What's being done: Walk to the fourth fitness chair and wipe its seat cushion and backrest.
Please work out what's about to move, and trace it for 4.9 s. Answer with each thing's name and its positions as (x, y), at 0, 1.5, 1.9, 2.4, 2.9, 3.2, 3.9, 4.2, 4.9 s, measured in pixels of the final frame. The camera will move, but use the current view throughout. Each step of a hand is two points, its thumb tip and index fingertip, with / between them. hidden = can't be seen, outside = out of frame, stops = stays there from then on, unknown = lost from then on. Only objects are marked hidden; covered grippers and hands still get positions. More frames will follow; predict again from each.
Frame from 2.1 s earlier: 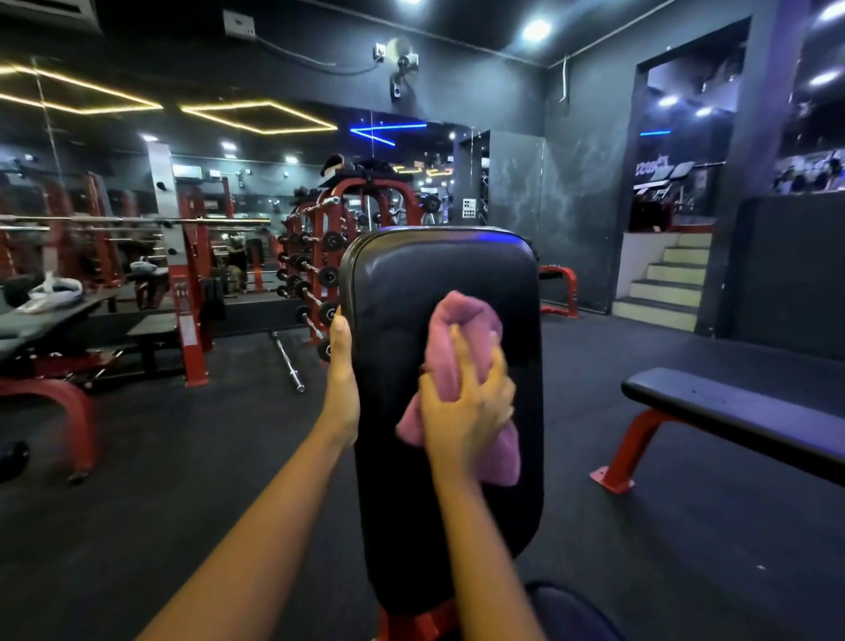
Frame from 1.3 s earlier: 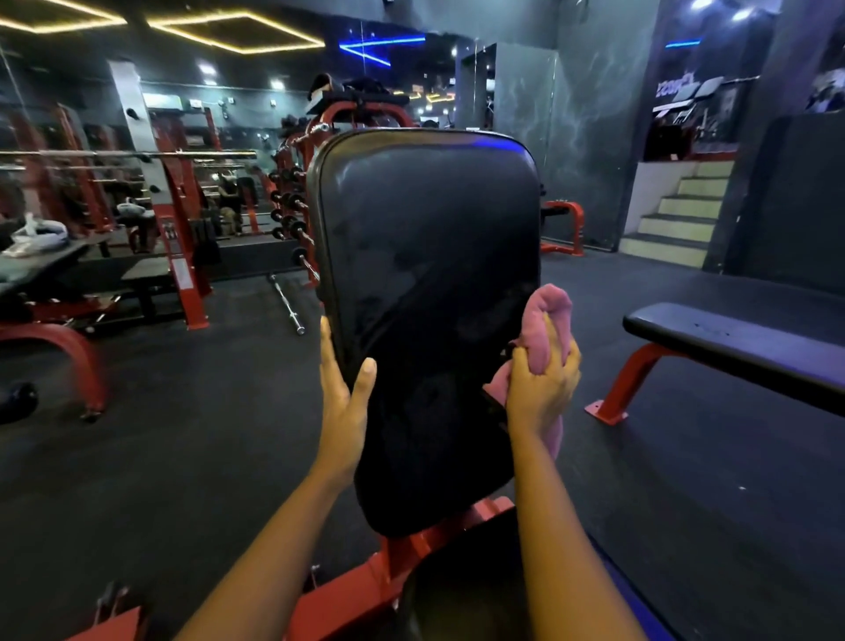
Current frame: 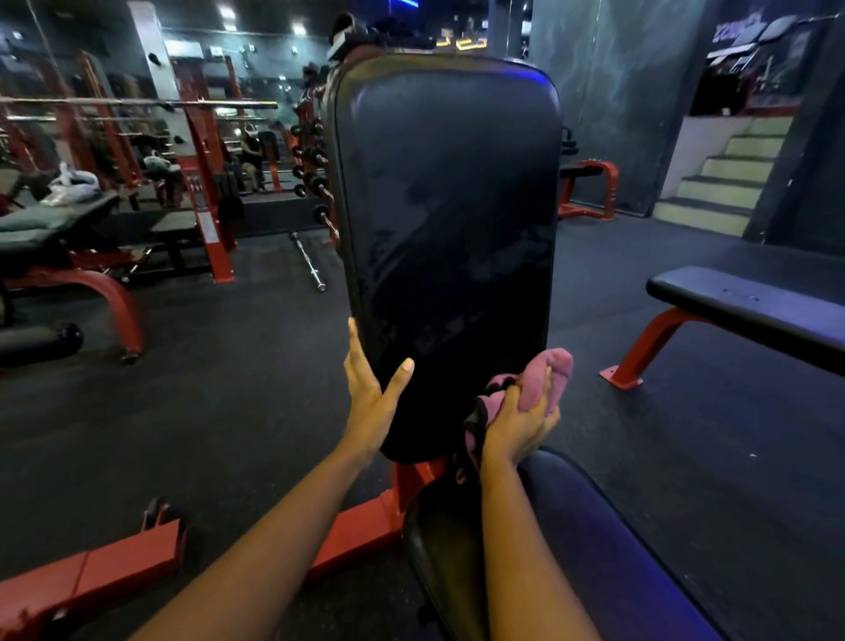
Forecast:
pink cleaning cloth: (523, 400) (560, 120) (564, 257) (549, 375) (521, 431) (464, 454) (422, 280) (392, 160) (437, 409)
left hand: (418, 355)/(351, 314) (420, 217)/(419, 155) (467, 342)/(487, 292) (467, 348)/(489, 299) (469, 350)/(487, 305) (420, 403)/(437, 362) (303, 276)/(355, 271) (291, 264)/(356, 261) (361, 343)/(361, 328)
right hand: (533, 382)/(548, 383) (537, 87)/(550, 62) (549, 233)/(565, 216) (563, 341)/(549, 344) (527, 394)/(527, 402) (483, 419)/(509, 433) (404, 275)/(407, 203) (335, 191)/(327, 130) (398, 437)/(366, 410)

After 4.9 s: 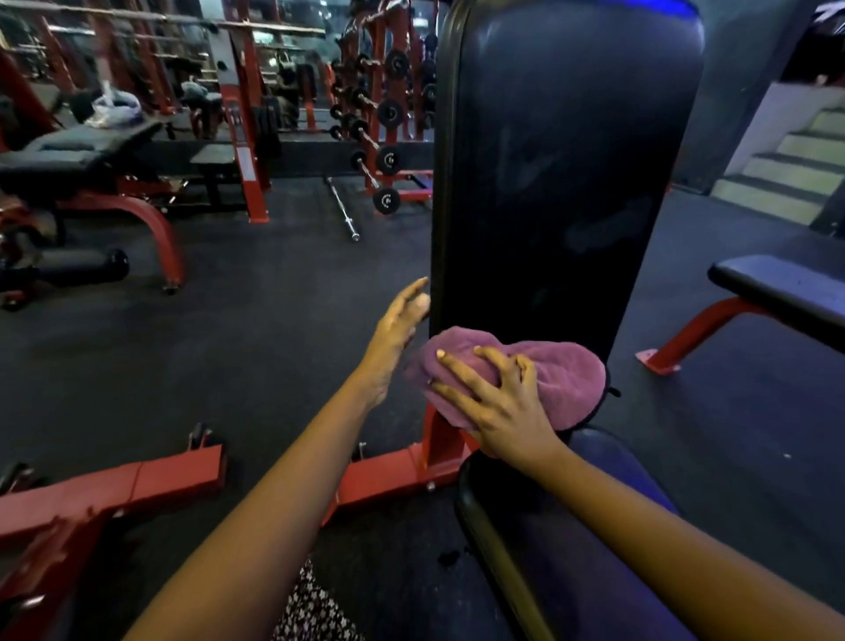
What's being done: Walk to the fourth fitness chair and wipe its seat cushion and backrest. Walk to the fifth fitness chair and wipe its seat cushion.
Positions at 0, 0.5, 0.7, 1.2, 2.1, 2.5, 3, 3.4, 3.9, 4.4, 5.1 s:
pink cleaning cloth: (508, 379) (513, 429) (518, 436) (563, 453) (622, 513) (621, 550) hidden hidden hidden hidden outside
left hand: (439, 304)/(436, 287) (478, 349)/(443, 300) (478, 347)/(448, 299) (475, 392)/(443, 343) (561, 519)/(540, 484) (551, 498)/(531, 495) unknown
right hand: (464, 403)/(435, 372) (485, 458)/(452, 440) (499, 482)/(466, 455) (544, 476)/(513, 435) (554, 541)/(565, 482) (567, 560)/(568, 472) unknown

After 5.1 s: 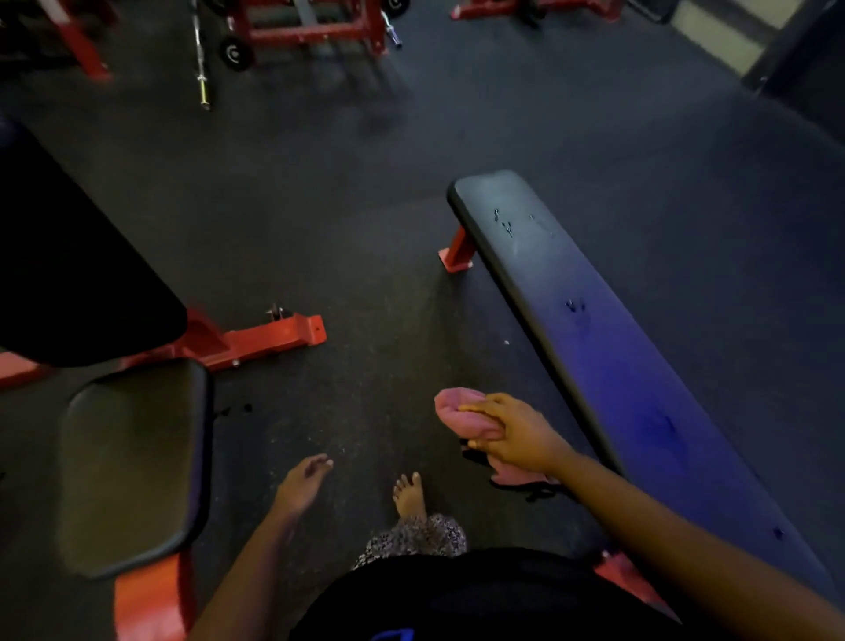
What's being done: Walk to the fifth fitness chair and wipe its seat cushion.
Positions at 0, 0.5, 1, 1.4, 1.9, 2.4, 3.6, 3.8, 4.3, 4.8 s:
pink cleaning cloth: (491, 435) (498, 234) (497, 168) (479, 179) (514, 179) (498, 201) (515, 243) (505, 250) (609, 299) (543, 293)
left hand: (332, 464)/(330, 460) (413, 232)/(404, 236) (450, 192)/(440, 202) (455, 184)/(449, 198) (461, 185)/(447, 198) (462, 187)/(449, 195) (499, 210)/(510, 201) (501, 214)/(513, 207) (539, 254)/(553, 248) (538, 256)/(554, 249)
right hand: (470, 443)/(460, 402) (481, 228)/(485, 210) (485, 171)/(484, 155) (461, 183)/(457, 174) (496, 181)/(500, 168) (478, 203)/(484, 188) (498, 235)/(517, 232) (487, 245)/(506, 238) (608, 282)/(627, 283) (526, 282)/(547, 278)

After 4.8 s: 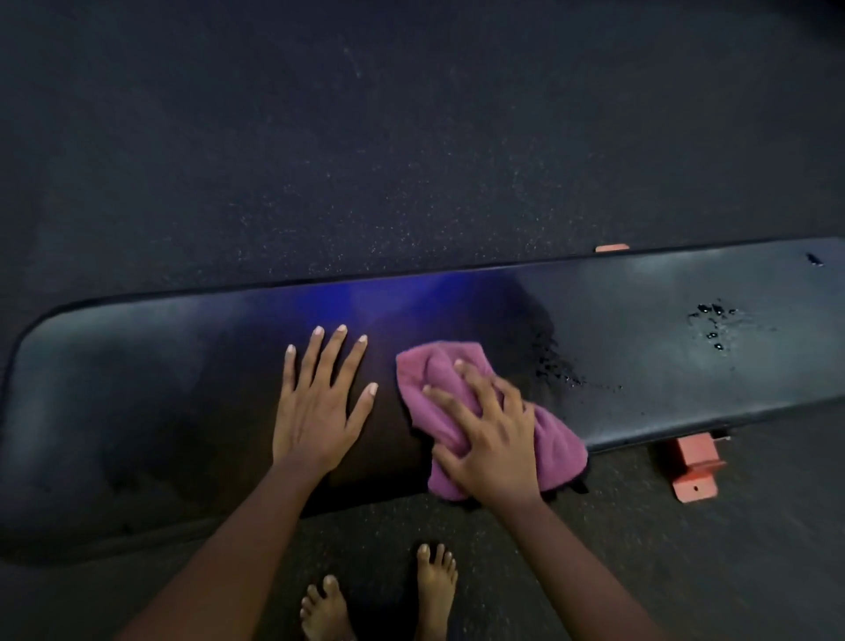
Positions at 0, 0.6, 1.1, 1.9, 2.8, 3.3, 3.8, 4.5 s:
pink cleaning cloth: (478, 420) (578, 342) (627, 293) (708, 285) (779, 359) (796, 262) outside outside
left hand: (368, 385)/(354, 335) (523, 347)/(493, 305) (542, 368)/(518, 325) (667, 342)/(636, 299) (662, 348)/(629, 307) (749, 338)/(722, 305) (777, 330)/(744, 300) (838, 328)/(815, 293)
right hand: (437, 444)/(433, 388) (549, 360)/(532, 321) (611, 319)/(592, 285) (682, 286)/(676, 253) (758, 370)/(740, 335) (782, 276)/(755, 251) outside/(835, 363) outside

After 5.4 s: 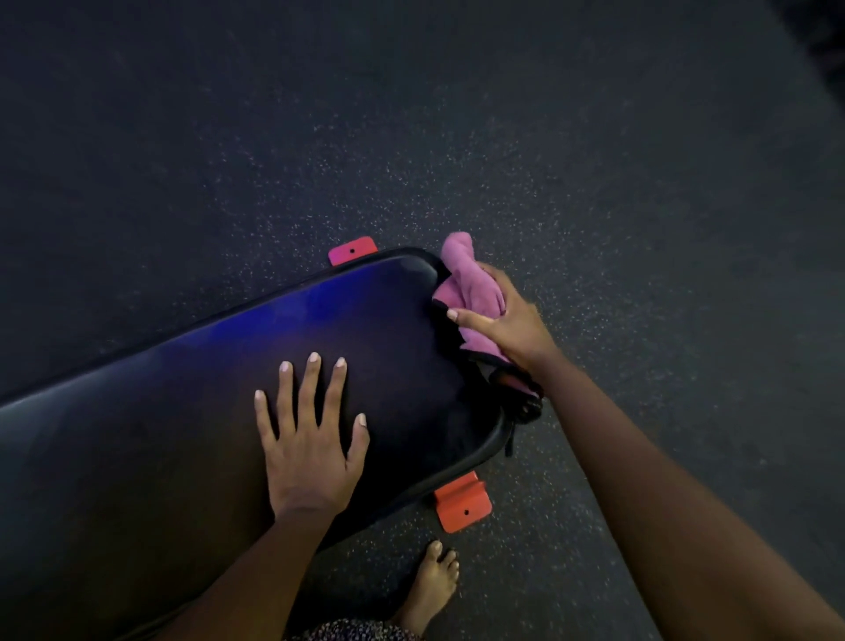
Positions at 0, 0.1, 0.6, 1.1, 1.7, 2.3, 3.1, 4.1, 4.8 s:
pink cleaning cloth: (479, 317) (494, 344) (482, 476) (286, 579) outside outside outside outside outside
left hand: (356, 416)/(330, 363) (357, 417)/(331, 363) (360, 415)/(336, 360) (98, 559)/(133, 487) outside outside outside outside outside
right hand: (446, 315)/(464, 266) (463, 341)/(483, 295) (472, 447)/(532, 449) (237, 554)/(334, 561) outside outside outside outside outside

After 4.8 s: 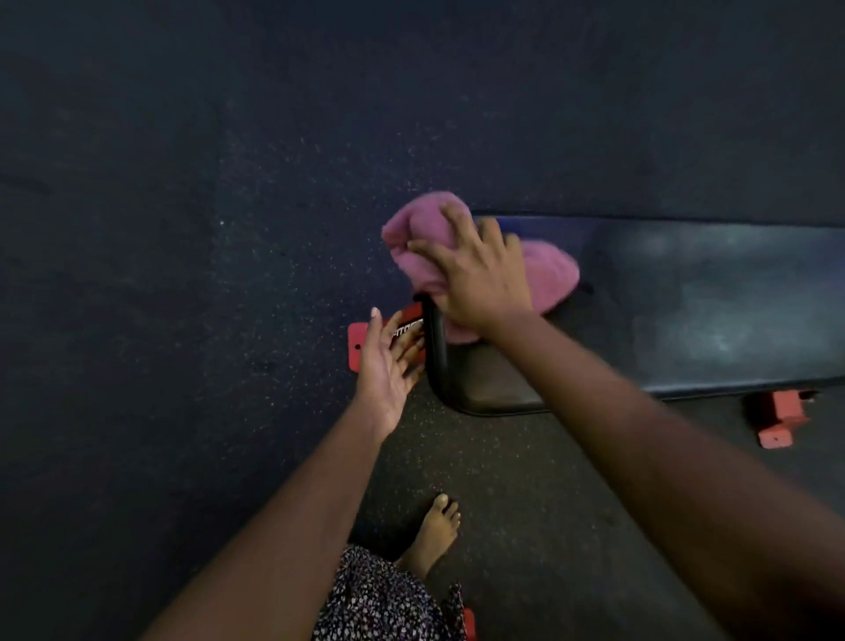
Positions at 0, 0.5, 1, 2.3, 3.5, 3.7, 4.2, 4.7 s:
pink cleaning cloth: (469, 264) (483, 371) (444, 237) (623, 212) (798, 221) outside outside outside
left hand: (381, 310)/(409, 310) (357, 344)/(375, 346) (408, 290)/(413, 307) (616, 274)/(589, 245) (795, 264)/(767, 233) outside/(829, 244) outside/(842, 244) outside
right hand: (432, 286)/(417, 238) (469, 440)/(426, 395) (403, 288)/(382, 258) (590, 205)/(580, 203) (781, 216)/(752, 200) (829, 219)/(800, 203) outside/(839, 206) outside

